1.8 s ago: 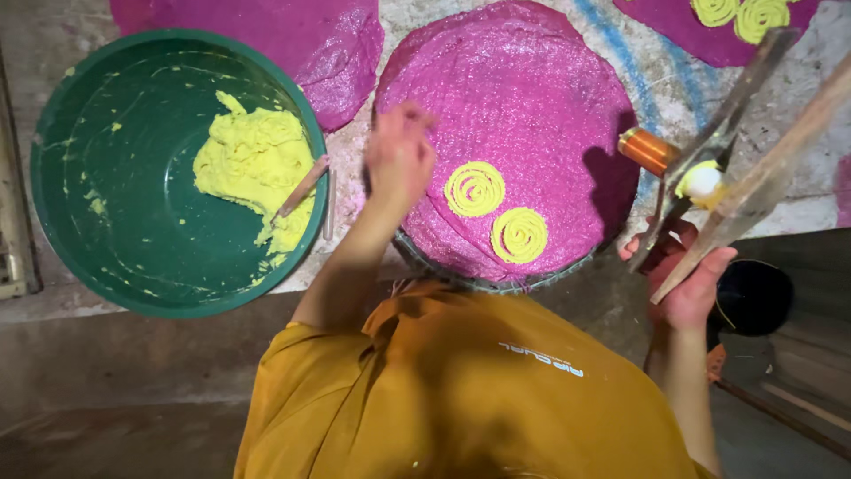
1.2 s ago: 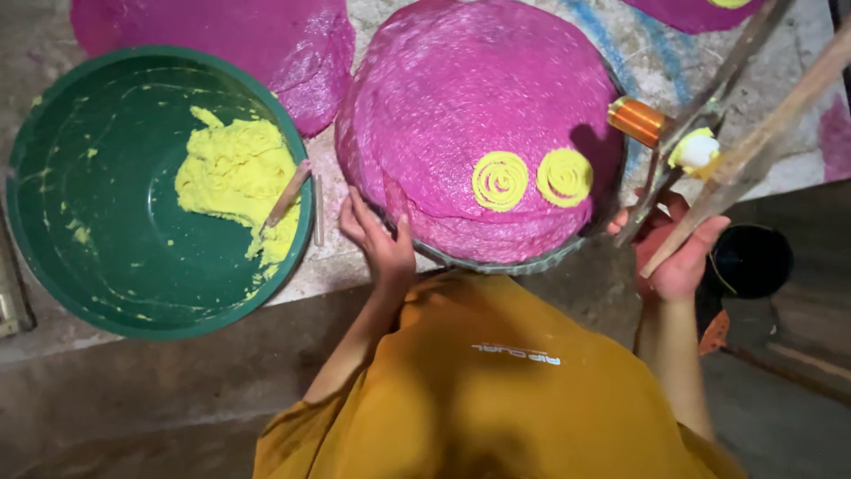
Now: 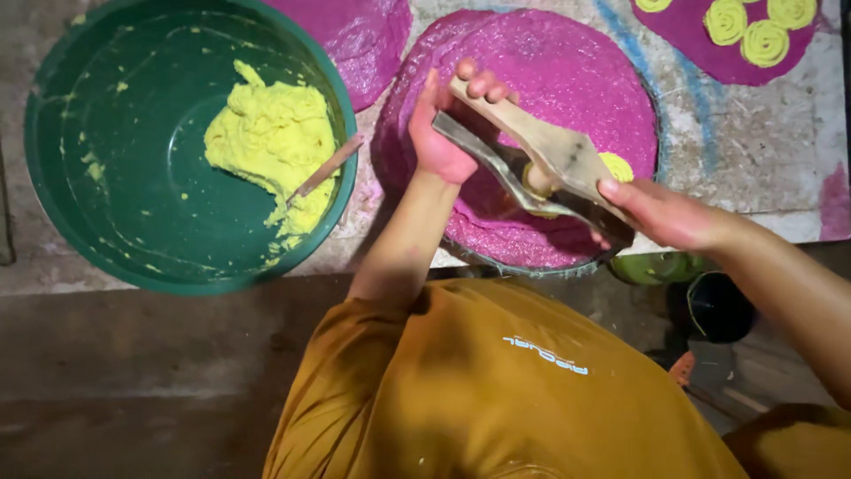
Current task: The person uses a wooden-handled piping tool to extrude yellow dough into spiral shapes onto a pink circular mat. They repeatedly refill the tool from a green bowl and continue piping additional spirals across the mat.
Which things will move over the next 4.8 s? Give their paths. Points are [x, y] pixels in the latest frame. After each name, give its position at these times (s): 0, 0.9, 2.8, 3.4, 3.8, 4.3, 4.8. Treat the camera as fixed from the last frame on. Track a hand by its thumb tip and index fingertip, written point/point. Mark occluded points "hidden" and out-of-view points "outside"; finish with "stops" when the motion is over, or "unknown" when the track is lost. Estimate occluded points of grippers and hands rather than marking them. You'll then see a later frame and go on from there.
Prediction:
wooden dough press with copper tube: [548, 170] [543, 148] [564, 110] [630, 175] [641, 182] [652, 187] [709, 195]
left hand: [427, 71]/[465, 74] [412, 57]/[445, 71] outside [523, 9]/[560, 43] [557, 22]/[601, 43] [565, 94]/[592, 63] [513, 249]/[520, 243]
right hand: [602, 182]/[590, 229] [605, 167]/[610, 190] [651, 150]/[610, 159] [711, 211]/[651, 225] [716, 223]/[650, 243] [737, 243]/[657, 229] [758, 254]/[659, 240]

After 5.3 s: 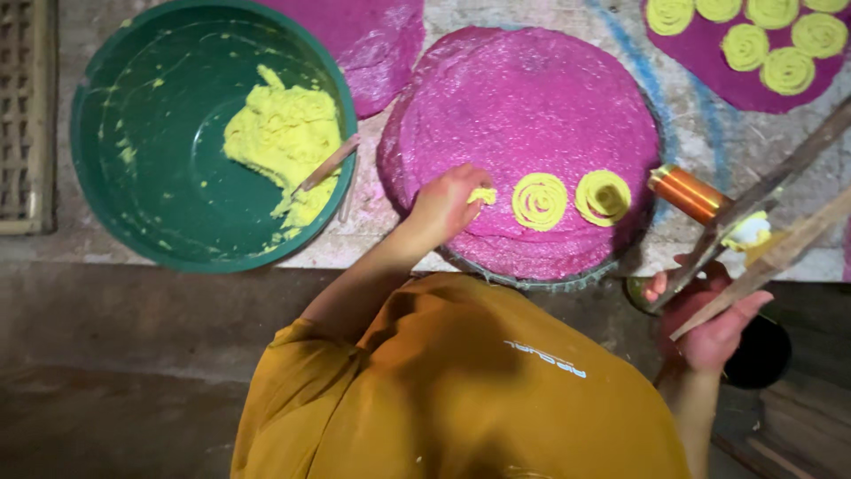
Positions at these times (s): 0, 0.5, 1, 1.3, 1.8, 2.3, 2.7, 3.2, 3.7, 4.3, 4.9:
wooden dough press with copper tube: [747, 233] [582, 180] [501, 166] [503, 155] [510, 146] [531, 143] [511, 167] [526, 133] [548, 137] [591, 133] [518, 100]
left hand: [484, 201]/[492, 179] [410, 127]/[423, 83] [393, 90]/[423, 105] [394, 77]/[421, 95] [389, 57]/[425, 78] [419, 56]/[454, 75] [398, 85]/[430, 104] [409, 31]/[441, 53] outside/[447, 26] [497, 3]/[525, 31] outside/[441, 19]
right hand: [773, 304]/[688, 269] [626, 220]/[587, 230] [546, 185]/[554, 208] [547, 173]/[562, 194] [556, 160]/[563, 167] [582, 161]/[593, 181] [564, 185]/[569, 225] [576, 154]/[576, 180] [636, 176]/[610, 211] [651, 165]/[637, 199] [567, 124]/[565, 132]

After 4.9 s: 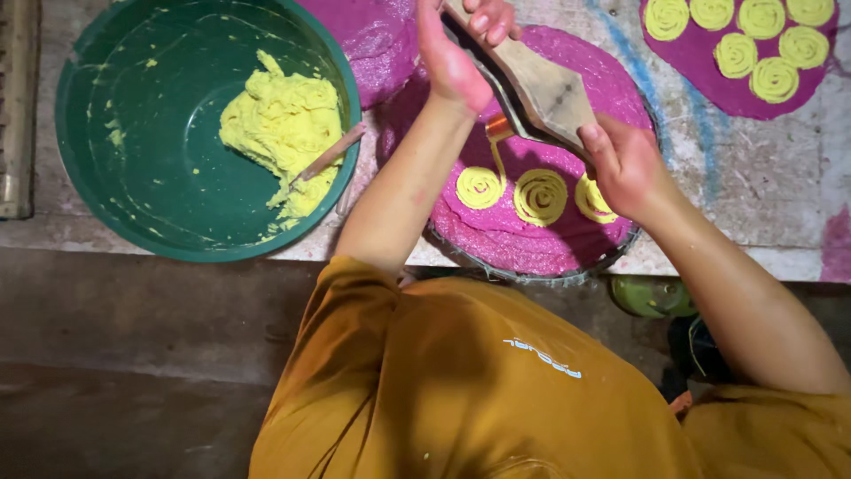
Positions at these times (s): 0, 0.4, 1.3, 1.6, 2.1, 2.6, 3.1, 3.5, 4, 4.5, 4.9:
wooden dough press with copper tube: [540, 98] [496, 82] [563, 131] [585, 144] [612, 144] [611, 144] [584, 142] [586, 154] [628, 165] [727, 196] [435, 295]
yellow dough spiral: [479, 188] [479, 188] [479, 188] [479, 188] [479, 188] [479, 188] [479, 188] [479, 188] [490, 192] [345, 108] hidden
left hand: outside/[467, 14] outside/[401, 13] [434, 35]/[493, 33] [471, 161]/[486, 142] [472, 164]/[473, 148] [470, 181]/[473, 174] [485, 110]/[488, 70] [476, 161]/[478, 129] [487, 211]/[497, 151] [336, 128]/[346, 99] [437, 322]/[446, 235]
right hand: [588, 124]/[580, 132] [545, 105]/[547, 131] [620, 166]/[598, 183] [638, 184]/[603, 203] [660, 192]/[608, 185] [652, 193]/[604, 185] [625, 181]/[589, 186] [628, 196]/[585, 195] [658, 213]/[608, 213] [741, 250]/[674, 235] [507, 329]/[522, 278]

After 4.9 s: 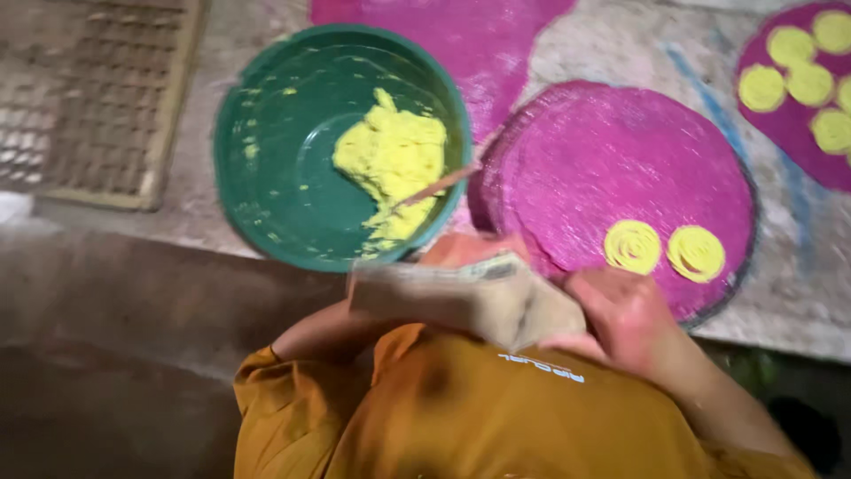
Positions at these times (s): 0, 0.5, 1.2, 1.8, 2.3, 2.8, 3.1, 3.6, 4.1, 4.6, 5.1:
wooden dough press with copper tube: [495, 299] [469, 396] [454, 242] [188, 230] [241, 205] [232, 196] [206, 183] [261, 196] [272, 181] [213, 168] [195, 150]
small wooden spatula: [433, 188] [433, 188] [433, 188] [367, 196] [381, 210] [394, 224] [384, 210] [304, 192] [259, 200] [250, 178] [292, 191]
left hand: [496, 317]/[513, 239] [442, 389]/[443, 363] [437, 278]/[454, 289] [224, 241]/[201, 229] [271, 212]/[233, 198] [256, 208]/[221, 185] [231, 196]/[188, 177] [261, 212]/[272, 178] [243, 188]/[262, 162] [226, 177]/[183, 148] [221, 164]/[179, 136]
right hand: [561, 348]/[580, 300] [534, 423]/[547, 375] [567, 178]/[555, 167] [386, 188]/[372, 181] [365, 199]/[359, 191] [401, 225]/[389, 229] [398, 218]/[386, 208] [309, 190]/[300, 185] [270, 219]/[252, 206] [269, 211]/[227, 182] [299, 219]/[280, 192]

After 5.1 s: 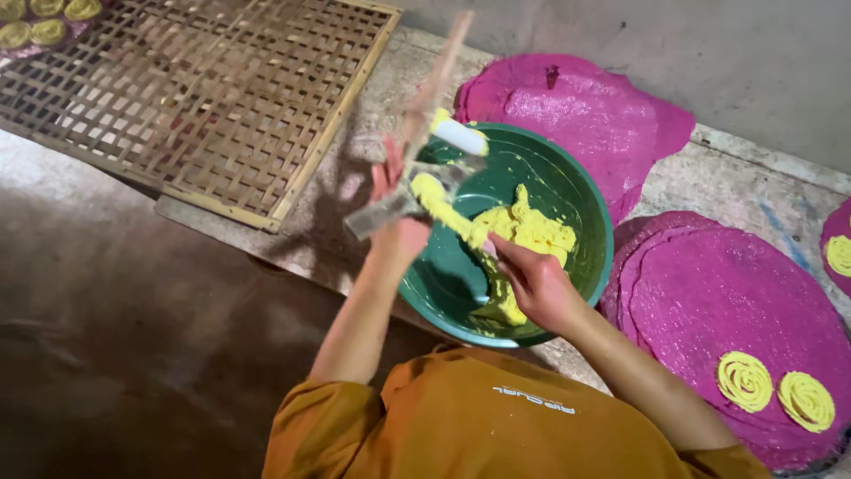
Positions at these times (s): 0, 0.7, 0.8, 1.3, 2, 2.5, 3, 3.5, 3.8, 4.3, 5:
wooden dough press with copper tube: [425, 173] [663, 317] [675, 333] [762, 346] [726, 317] [726, 315] [751, 302] [777, 302] [746, 313] [788, 340] [800, 343]
small wooden spatula: [476, 237] [492, 250] stops
yellow dough spiral: hidden hidden hidden hidden hidden hidden [746, 288] [746, 288] [746, 288] [686, 341] hidden
left hand: [438, 192]/[422, 157] [632, 353]/[653, 307] [642, 362]/[635, 322] [718, 378]/[735, 344] [654, 218]/[671, 234] [645, 206]/[672, 227] [668, 182]/[706, 207] [690, 185]/[730, 209] [651, 195]/[691, 218] [678, 338]/[676, 316] [677, 246]/[657, 207]
right hand: [502, 267]/[492, 237] [818, 302]/[800, 218] [805, 346]/[835, 276] outside [788, 370]/[755, 403] [782, 371]/[756, 402] [801, 356]/[770, 386] [831, 355]/[814, 395] [801, 370]/[781, 414] outside/[801, 411] outside/[804, 406]

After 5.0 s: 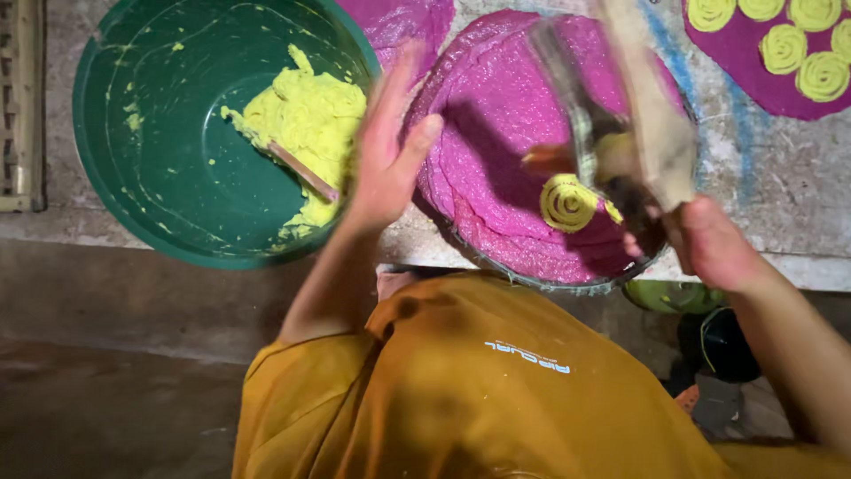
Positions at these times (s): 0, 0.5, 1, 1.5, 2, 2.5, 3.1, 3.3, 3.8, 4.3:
wooden dough press with copper tube: [628, 153] [545, 161] [534, 156] [528, 154] [549, 135] [574, 162] [597, 123] [560, 107] [550, 110] [633, 127]
left hand: [427, 113]/[407, 46] [425, 51]/[457, 76] [390, 43]/[433, 67] [381, 32]/[428, 57] [410, 3]/[457, 31] [451, 49]/[486, 74] outside/[511, 18] outside/[466, 9] [486, 141]/[495, 107] [474, 197]/[479, 181]
right hand: [698, 203]/[637, 218] [599, 191]/[597, 212] [594, 183]/[590, 218] [585, 183]/[584, 222] [601, 161]/[606, 194] [637, 187]/[643, 231] [651, 161]/[648, 167] [609, 145]/[606, 142] [596, 143]/[591, 160] [678, 182]/[622, 176]

